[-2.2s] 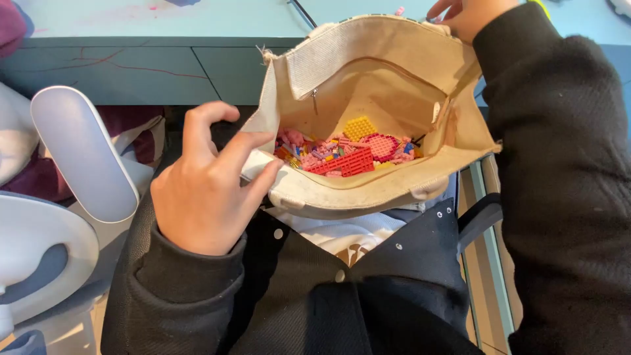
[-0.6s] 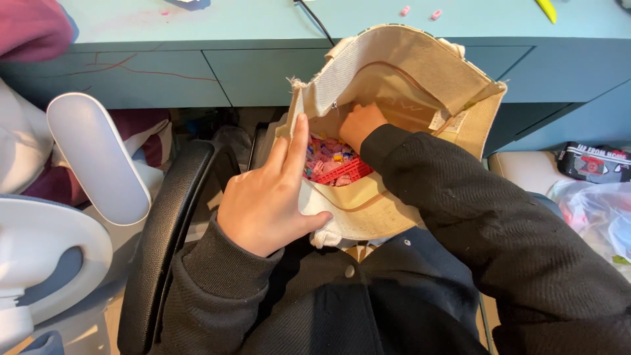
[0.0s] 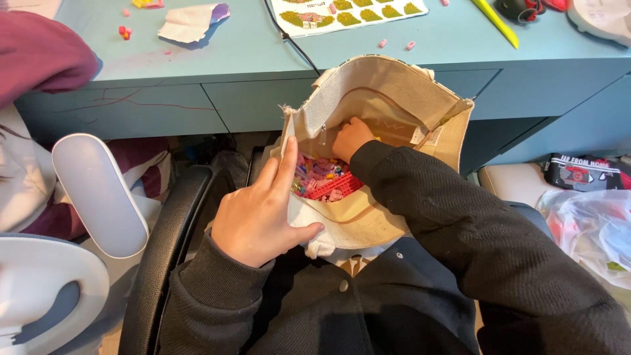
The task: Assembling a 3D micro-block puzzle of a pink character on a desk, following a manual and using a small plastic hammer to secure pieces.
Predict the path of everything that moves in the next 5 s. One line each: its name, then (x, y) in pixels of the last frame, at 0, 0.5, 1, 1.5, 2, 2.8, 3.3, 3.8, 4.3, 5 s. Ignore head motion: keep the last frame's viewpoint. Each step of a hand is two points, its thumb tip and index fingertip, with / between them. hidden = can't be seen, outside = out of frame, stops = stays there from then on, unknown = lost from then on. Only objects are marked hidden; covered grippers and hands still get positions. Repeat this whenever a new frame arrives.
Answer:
canvas tote bag of blocks: (370, 158) (368, 178) (355, 170) stops
long pink micro brick: hidden (343, 13) (343, 13) (343, 13) (343, 13) (343, 13) (341, 12) (334, 9) (333, 2) outside
small pink micro brick: hidden hidden (433, 13) (391, 3) (381, 1) outside outside outside stops
left hand: (321, 228)/(294, 137) (309, 189)/(305, 119) (291, 24)/(293, 1) outside outside (344, 9)/(338, 4) (340, 12)/(337, 11) (333, 7)/(329, 8) (333, 1)/(328, 1) outside
right hand: (350, 149)/(348, 154) (342, 147)/(345, 152) (435, 17)/(427, 14) (395, 9)/(387, 0) (390, 3)/outside outside outside outside stops

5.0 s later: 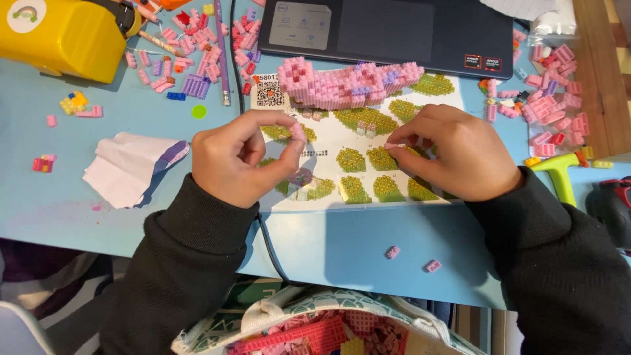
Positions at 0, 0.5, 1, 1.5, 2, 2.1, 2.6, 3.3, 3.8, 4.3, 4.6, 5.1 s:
long pink micro brick: (298, 131) (295, 128) (335, 186) (343, 182) (371, 176) (372, 176) (372, 176) (372, 176) (372, 176) (372, 175) (366, 165) (365, 163)
small pink micro brick: (391, 146) (407, 134) (440, 122) (428, 130) (380, 170) (380, 170) (380, 170) (379, 170) (380, 170) (381, 171) (374, 161) (374, 158)
small pink micro brick: (433, 266) (433, 266) (433, 266) (433, 266) (433, 266) (433, 266) (433, 266) (433, 266) (433, 266) (433, 266) (434, 251) (404, 141)
left hand: (302, 139)/(295, 127) (294, 135)/(286, 118) (335, 190)/(332, 180) (342, 188)/(341, 174) (372, 183)/(367, 167) (372, 181)/(367, 168) (370, 182)/(366, 170) (370, 182)/(365, 172) (369, 181)/(362, 174) (371, 183)/(367, 168) (364, 172)/(357, 160) (365, 170)/(359, 154)
right hand: (395, 152)/(392, 143) (409, 139)/(415, 135) (443, 123)/(454, 119) (432, 133)/(440, 131) (385, 174)/(385, 169) (385, 175)/(387, 170) (384, 175)/(386, 169) (384, 175)/(386, 169) (383, 170)/(405, 178) (440, 269)/(424, 241) (441, 260)/(430, 244) (405, 146)/(399, 128)

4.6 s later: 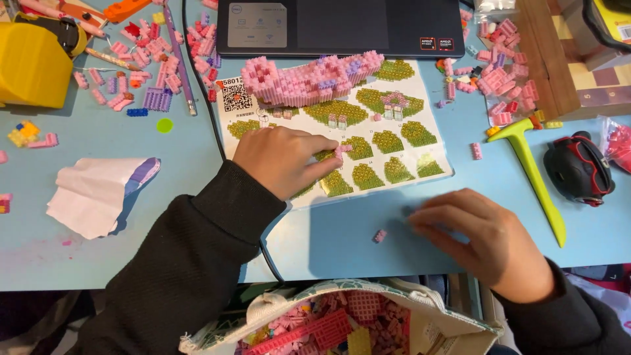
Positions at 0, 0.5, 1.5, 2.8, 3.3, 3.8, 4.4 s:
small pink micro brick: (414, 226) (372, 123) (377, 144) (349, 152) (348, 153) (350, 153) hidden
right hand: (422, 233)/(410, 219) (374, 128)/(365, 113) (382, 148)/(377, 138) (354, 154)/(348, 146) (353, 158)/(348, 149) (354, 154)/(348, 149) (350, 159)/(357, 181)

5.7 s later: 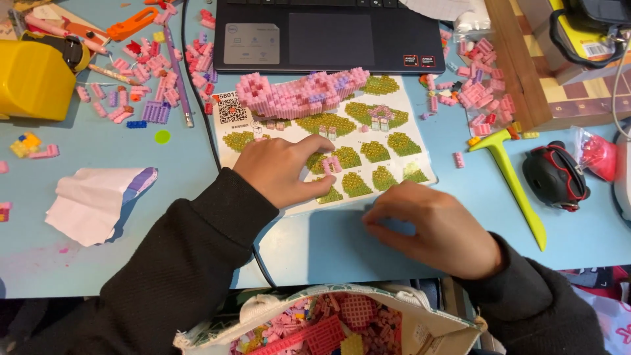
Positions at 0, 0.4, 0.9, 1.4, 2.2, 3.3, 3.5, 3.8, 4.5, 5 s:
long pink micro brick: (326, 167) (324, 164) (324, 161) (324, 161) (324, 163) (325, 170) (323, 170) (320, 190) stops
small pink micro brick: hidden (346, 154) (344, 161) (342, 162) (335, 163) hidden hidden hidden hidden hidden
left hand: (329, 174)/(325, 149) (324, 172)/(321, 156) (323, 167)/(322, 154) (325, 167)/(322, 156) (331, 168)/(321, 164) (319, 178)/(325, 160) (315, 176)/(324, 161) (264, 135)/(263, 147) (200, 80)/(192, 81) (202, 74)/(199, 76)
right hand: (370, 225)/(366, 221) (352, 159)/(346, 145) (349, 160)/(344, 150) (341, 162)/(339, 151) (347, 175)/(343, 165) (352, 160)/(340, 152) (352, 160)/(339, 152) (356, 159)/(343, 152) stops

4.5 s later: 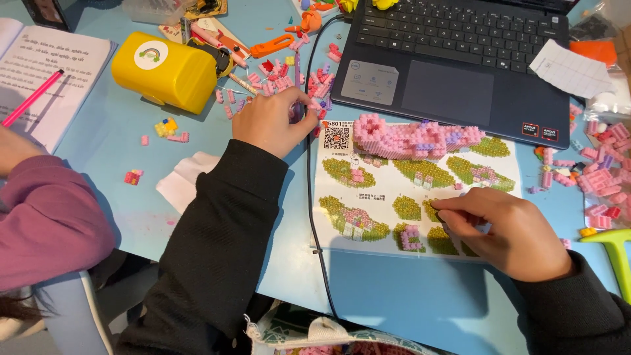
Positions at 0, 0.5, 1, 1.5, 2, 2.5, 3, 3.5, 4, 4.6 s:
long pink micro brick: (405, 240) (405, 240) (405, 240) (405, 240) (405, 240) (396, 224) stops
small pink micro brick: (314, 106) (317, 102) (424, 197) (443, 226) (441, 211) (436, 213) (419, 222) (418, 221) (417, 221) (408, 228)
left hand: (315, 109)/(305, 107) (318, 104)/(313, 104) (396, 182)/(421, 187) (429, 218)/(445, 211) (397, 244)/(427, 236) (404, 243)/(403, 211) (398, 232)/(394, 214) (398, 231)/(394, 215) stops
right hand: (449, 216)/(438, 207) (447, 216)/(436, 207) (451, 227)/(440, 202) (436, 236)/(438, 216) (444, 216)/(438, 205) (446, 224)/(438, 200) (426, 229)/(419, 215) (427, 227)/(421, 214) (428, 226)/(422, 219) (428, 233)/(432, 248)

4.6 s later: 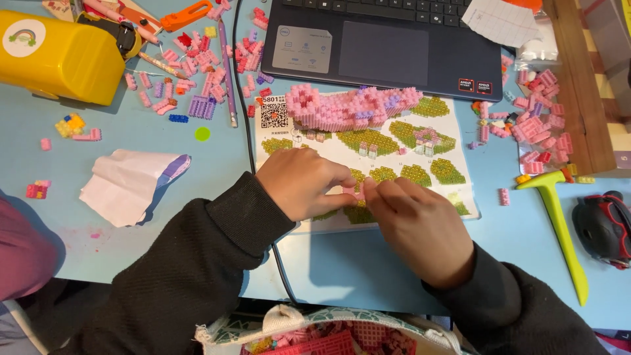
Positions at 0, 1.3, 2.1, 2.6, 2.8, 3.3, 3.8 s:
long pink micro brick: (348, 191) (361, 187) (368, 184) (383, 175) (369, 171) (381, 168) (380, 161)
small pink micro brick: (360, 195) (382, 191) (384, 187) (396, 179) (396, 175) (397, 173) (403, 166)
left hand: (348, 199)/(348, 188) (357, 199)/(361, 180) (372, 194)/(377, 176) (375, 190)/(378, 173) (374, 189)/(379, 172) (381, 185)/(391, 167) (385, 181)/(391, 146)
right hand: (379, 197)/(385, 211) (387, 194)/(389, 187) (390, 192)/(392, 184) (405, 186)/(403, 173) (419, 179)/(412, 167) (414, 176)/(404, 160) (410, 169)/(408, 150)

